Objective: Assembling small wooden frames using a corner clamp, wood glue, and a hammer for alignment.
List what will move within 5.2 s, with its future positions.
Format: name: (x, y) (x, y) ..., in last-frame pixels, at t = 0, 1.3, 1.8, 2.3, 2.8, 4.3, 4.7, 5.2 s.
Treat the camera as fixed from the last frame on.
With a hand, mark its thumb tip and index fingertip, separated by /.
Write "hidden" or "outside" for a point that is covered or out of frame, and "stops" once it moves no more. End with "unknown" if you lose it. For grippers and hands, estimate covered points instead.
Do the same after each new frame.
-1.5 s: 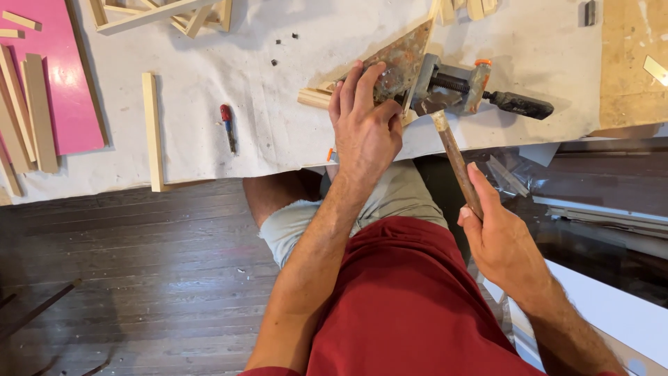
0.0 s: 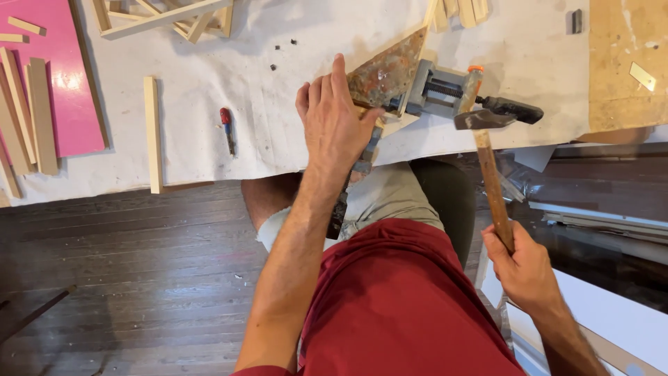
wooden-handled hammer: (488, 167) (446, 142) (480, 126) (496, 122) (488, 125) (637, 35) (614, 35) (614, 35)
grey metal corner clamp: (415, 96) (412, 100) (409, 101) (409, 102) (409, 100) (410, 98) (405, 117) (398, 135)
paint-stained triangular block: (388, 71) (399, 62) (399, 60) (398, 61) (399, 59) (387, 72) (398, 83) (400, 102)
L-shaped wooden frame half: (401, 109) (408, 109) (412, 104) (413, 104) (412, 105) (411, 108) (409, 126) (399, 145)
short mitred wooden spacer block: hidden (389, 115) (388, 114) (388, 115) (390, 116) (354, 116) (350, 109) (346, 111)
left hand: (385, 114)/(338, 57) (401, 103)/(380, 44) (399, 103)/(379, 44) (399, 103)/(378, 44) (405, 103)/(379, 45) (335, 220)/(326, 200) (340, 218)/(335, 200) (319, 204)/(313, 194)
right hand: (489, 233)/(487, 238) (476, 215)/(476, 179) (497, 217)/(508, 183) (504, 225)/(523, 197) (500, 209)/(511, 183) (610, 86)/(635, 55) (519, 149)/(531, 134) (461, 182)/(479, 176)

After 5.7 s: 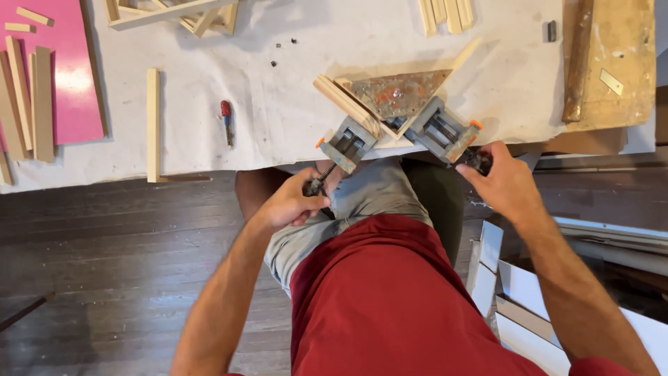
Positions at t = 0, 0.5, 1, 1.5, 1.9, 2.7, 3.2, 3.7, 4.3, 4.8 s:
paint-stained triangular block: (395, 94) (395, 94) (395, 94) (395, 94) (395, 94) (395, 94) (412, 35) (388, 17) stops
L-shaped wooden frame half: (397, 137) (397, 137) (397, 137) (397, 137) (397, 137) (397, 137) (397, 137) (399, 135) (397, 133) (418, 100)
left hand: (327, 202)/(324, 187) (302, 196)/(290, 187) (295, 197)/(290, 190) (282, 184)/(299, 200) (297, 174)/(290, 169) (377, 138)/(334, 97) (379, 157)/(370, 143) (373, 123)/(364, 110) (383, 111)/(362, 97) (392, 146)/(398, 118)
right hand: (466, 164)/(482, 156) (498, 163)/(479, 183) (491, 182)/(483, 182) (495, 178)/(488, 172) (468, 170)/(492, 144) (448, 105)/(464, 77) (402, 81)/(427, 6) (444, 79)/(433, 73) (438, 86)/(438, 84) (485, 143)/(474, 116)

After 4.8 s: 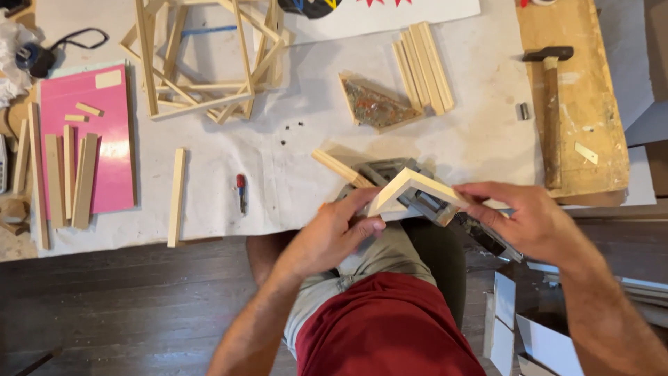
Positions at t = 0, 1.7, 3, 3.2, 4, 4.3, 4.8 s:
L-shaped wooden frame half: (406, 175) hidden (416, 237) (415, 236) (421, 243) (413, 238) (415, 243)
right hand: (468, 215)/(456, 191) (495, 347)/(483, 310) (431, 237)/(424, 206) (428, 242)/(422, 220) (441, 258)/(418, 232) (435, 258)/(425, 231) (413, 249)/(419, 223)

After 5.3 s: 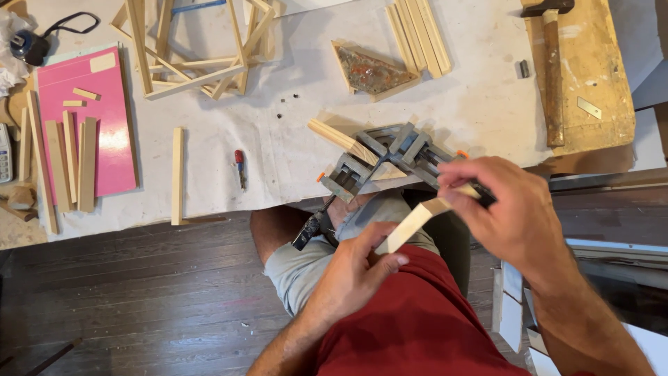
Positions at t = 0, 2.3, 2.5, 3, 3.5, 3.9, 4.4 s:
L-shaped wooden frame half: (424, 211) (169, 224) (187, 201) (198, 190) (203, 163) (175, 164) (177, 177)
L-shaped wooden frame half: (177, 175) (177, 175) (177, 175) (177, 175) (178, 160) (165, 165) (167, 178)
left hand: (405, 256)/(401, 232) (200, 249)/(194, 247) (206, 229)/(205, 226) (205, 219)/(192, 224) (203, 193)/(192, 192) (184, 190)/(167, 189) (219, 191)/(209, 185)
right hand: (440, 195)/(438, 174) (503, 221)/(495, 234) (468, 228)/(471, 232) (447, 236)/(451, 240) (431, 241)/(437, 240) (447, 228)/(452, 234) (460, 243)/(452, 228)

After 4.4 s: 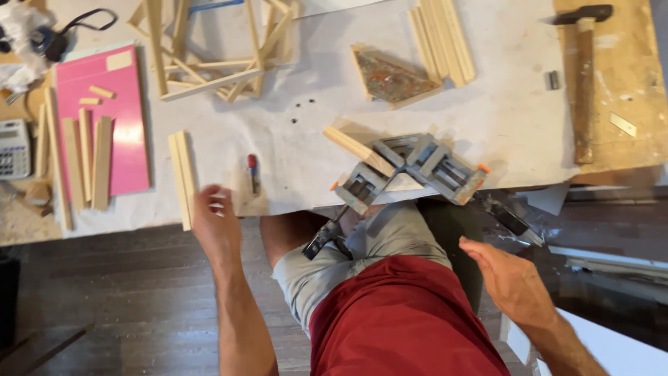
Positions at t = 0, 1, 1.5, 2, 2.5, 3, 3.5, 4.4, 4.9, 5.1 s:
grey metal corner clamp: (402, 167) (411, 154) (420, 156) (414, 156) stops
short mitred wooden spacer block: (358, 149) (356, 162) (328, 164) stops
small metal blade: (623, 124) (623, 124) (613, 127) (604, 129) (602, 124) (426, 248) (437, 173) (423, 179) (423, 178) (427, 162)
left hand: (229, 196)/(220, 190) (353, 170)/(357, 158) (359, 211)/(360, 193) (367, 221)/(367, 208) (377, 228)/(378, 214) (426, 249)/(423, 250) (385, 233)/(390, 176) (394, 230)/(398, 178) stops
right hand: (472, 260)/(465, 244) (459, 154)/(460, 127) (626, 134)/(641, 123) (611, 135)/(615, 133) (600, 143)/(606, 135) (426, 263)/(430, 244) (440, 172)/(441, 168) (427, 177)/(430, 179) (425, 177)/(430, 179) (427, 170)/(432, 171)

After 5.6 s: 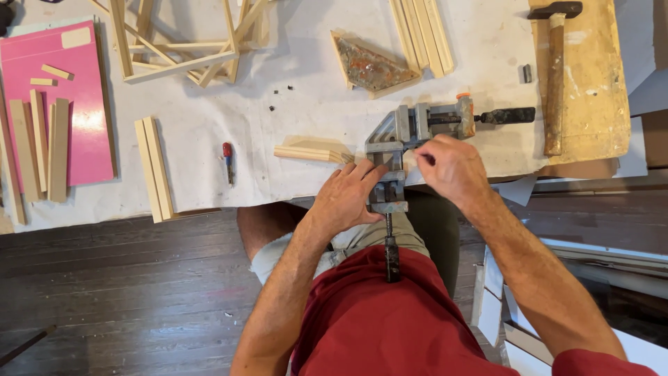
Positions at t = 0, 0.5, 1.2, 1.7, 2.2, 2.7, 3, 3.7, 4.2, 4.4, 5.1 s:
small metal blade: (416, 154) (411, 170) (428, 180) (412, 212) (604, 139) (594, 131) stops
bunch of pale wooden strips: (434, 35) (434, 35) (434, 35) (434, 35) (434, 35) (434, 35) (434, 35) (425, 3) outside outside outside
bunch of pale wooden strips: (408, 35) (408, 35) (408, 35) (408, 35) (408, 35) (408, 35) (408, 35) (408, 35) (408, 35) (408, 35) (438, 20)
left hand: (380, 220)/(384, 168) (380, 220)/(384, 169) (391, 226)/(387, 170) (413, 206)/(406, 205) (227, 190)/(239, 212) (252, 202)/(260, 195) (237, 209)/(256, 218) (288, 211)/(268, 181) (267, 209)/(284, 225) (263, 209)/(283, 242) (284, 202)/(307, 229)
right hand: (415, 161)/(418, 163) (416, 171)/(418, 171) (430, 189)/(428, 182) (419, 218)/(412, 208) (607, 149)/(618, 147) (536, 88)/(543, 75) (440, 73)/(456, 54) (409, 37)/(431, 21) (443, 33)/(441, 9) (416, 22)/(423, 27) (430, 37)/(440, 38)

